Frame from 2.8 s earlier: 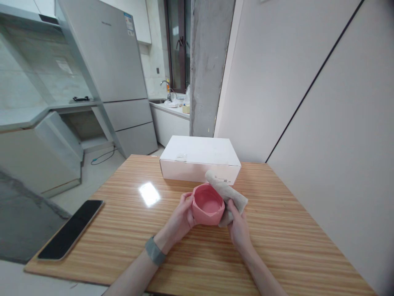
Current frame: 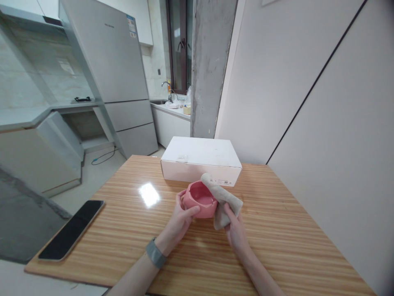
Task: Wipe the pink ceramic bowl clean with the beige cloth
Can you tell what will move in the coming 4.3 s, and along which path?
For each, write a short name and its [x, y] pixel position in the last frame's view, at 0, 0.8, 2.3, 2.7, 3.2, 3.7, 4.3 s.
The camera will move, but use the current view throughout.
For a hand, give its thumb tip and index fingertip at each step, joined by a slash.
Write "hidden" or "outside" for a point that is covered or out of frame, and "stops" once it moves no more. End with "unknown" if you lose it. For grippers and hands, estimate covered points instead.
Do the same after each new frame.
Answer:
left hand: [199, 206]/[187, 187] [189, 194]/[202, 194] [187, 193]/[199, 192] [188, 193]/[192, 191] [191, 196]/[199, 189] [186, 192]/[198, 190] [192, 197]/[189, 188]
right hand: [224, 202]/[224, 196] [229, 198]/[220, 193] [227, 198]/[217, 194] [225, 199]/[215, 195] [233, 196]/[223, 191] [229, 198]/[219, 194] [228, 199]/[218, 193]

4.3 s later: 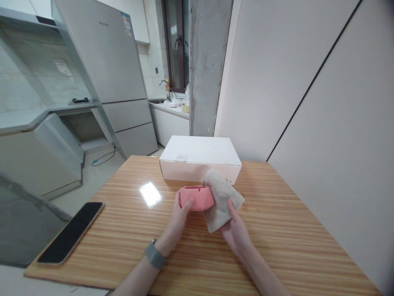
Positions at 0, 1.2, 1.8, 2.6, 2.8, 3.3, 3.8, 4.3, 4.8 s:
pink ceramic bowl: [197, 198] [197, 200] [203, 197] [201, 201] [201, 201] [197, 199] [198, 196] [206, 202] [203, 202]
beige cloth: [222, 200] [221, 201] [226, 199] [224, 198] [224, 198] [220, 198] [222, 198] [230, 195] [225, 196]
left hand: [191, 196]/[189, 187] [196, 203]/[185, 188] [191, 198]/[189, 183] [198, 209]/[192, 185] [200, 209]/[191, 185] [203, 208]/[186, 184] [194, 199]/[186, 183] [204, 216]/[197, 188] [203, 214]/[193, 185]
right hand: [228, 197]/[218, 192] [225, 199]/[214, 193] [229, 195]/[219, 190] [227, 197]/[216, 191] [226, 197]/[215, 192] [224, 198]/[213, 192] [227, 197]/[218, 192] [235, 193]/[223, 189] [230, 195]/[219, 191]

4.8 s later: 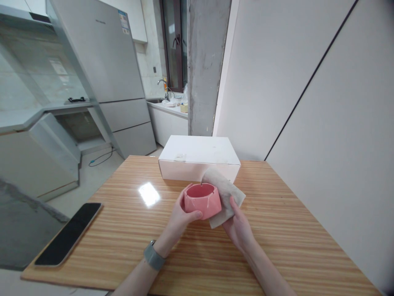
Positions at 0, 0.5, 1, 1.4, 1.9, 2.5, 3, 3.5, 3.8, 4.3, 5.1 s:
pink ceramic bowl: [203, 201] [197, 197] [204, 196] [206, 204] [202, 201] [197, 200] [202, 203] [195, 195] [194, 194] [197, 198] [207, 213]
beige cloth: [225, 195] [221, 197] [229, 194] [228, 193] [224, 193] [226, 195] [223, 195] [216, 202] [216, 203] [220, 200] [227, 200]
left hand: [203, 213]/[193, 184] [204, 208]/[184, 180] [196, 203]/[190, 182] [208, 221]/[195, 187] [211, 216]/[189, 183] [186, 197]/[198, 191] [194, 202]/[204, 197] [193, 200]/[193, 186] [198, 203]/[188, 185] [206, 210]/[189, 186] [205, 220]/[205, 195]
right hand: [229, 194]/[218, 190] [226, 197]/[215, 192] [232, 193]/[223, 188] [232, 193]/[219, 189] [227, 194]/[216, 188] [230, 196]/[222, 190] [224, 198]/[216, 190] [217, 204]/[212, 196] [218, 205]/[209, 200] [225, 201]/[215, 197] [231, 197]/[219, 193]

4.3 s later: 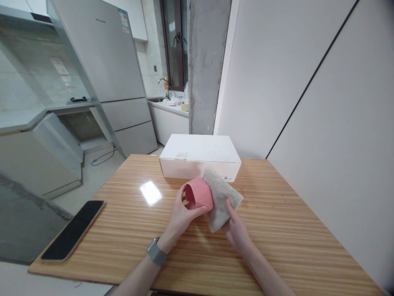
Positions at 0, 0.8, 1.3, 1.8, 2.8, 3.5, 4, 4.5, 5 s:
pink ceramic bowl: [198, 196] [208, 210] [200, 202] [191, 191] [201, 201] [198, 197] [196, 195] [191, 190] [197, 194]
left hand: [207, 207]/[190, 184] [206, 217]/[206, 193] [193, 203]/[200, 194] [192, 195]/[189, 182] [196, 199]/[203, 195] [196, 197]/[199, 191] [194, 194]/[197, 190] [188, 192]/[189, 187] [192, 196]/[194, 187]
right hand: [226, 198]/[216, 194] [231, 194]/[219, 191] [222, 200]/[216, 192] [216, 205]/[210, 199] [219, 202]/[215, 196] [219, 205]/[211, 198] [222, 205]/[212, 199] [225, 196]/[215, 193] [223, 195]/[213, 192]

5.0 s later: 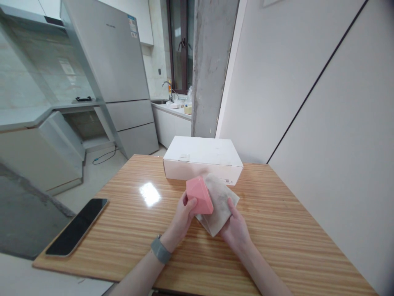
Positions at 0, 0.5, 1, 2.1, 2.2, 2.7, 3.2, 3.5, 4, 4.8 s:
pink ceramic bowl: [199, 196] [197, 193] [197, 195] [205, 202] [206, 204] [210, 208] [242, 199] [251, 197] stops
beige cloth: [219, 204] [217, 208] [220, 209] [271, 263] stops
left hand: [195, 197]/[197, 188] [206, 207]/[186, 180] [205, 207]/[185, 178] [211, 215]/[197, 184] [213, 218]/[199, 185] [216, 225]/[205, 188] [208, 210]/[200, 186] [207, 208]/[199, 186] [205, 207]/[199, 187] [200, 200]/[199, 191]
right hand: [225, 198]/[215, 194] [225, 198]/[214, 196] [227, 198]/[218, 196] [274, 225]/[276, 208] [255, 217]/[252, 205] [216, 204]/[217, 196] [253, 194]/[251, 193] [260, 192]/[258, 193] [263, 191]/[260, 199] [264, 193]/[261, 198]

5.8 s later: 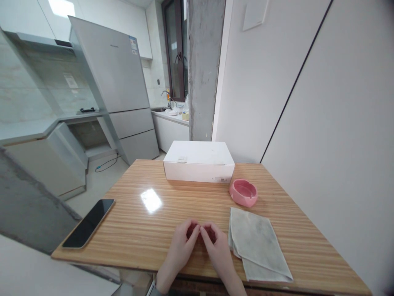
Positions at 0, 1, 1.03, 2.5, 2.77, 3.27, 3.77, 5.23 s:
pink ceramic bowl: [244, 192] [244, 192] [244, 192] [244, 192] [244, 192] [244, 192] [244, 192] [203, 211]
left hand: [200, 225]/[202, 230] [199, 229]/[203, 234] [199, 229]/[203, 234] [200, 229]/[203, 234] [200, 229]/[203, 235] [199, 229]/[203, 234] [200, 228]/[202, 233] [207, 234]/[191, 192]
right hand: [200, 226]/[199, 231] [201, 229]/[199, 235] [201, 229]/[199, 235] [201, 229]/[199, 234] [201, 229]/[199, 235] [201, 229]/[199, 235] [204, 227]/[203, 234] [203, 227]/[205, 192]

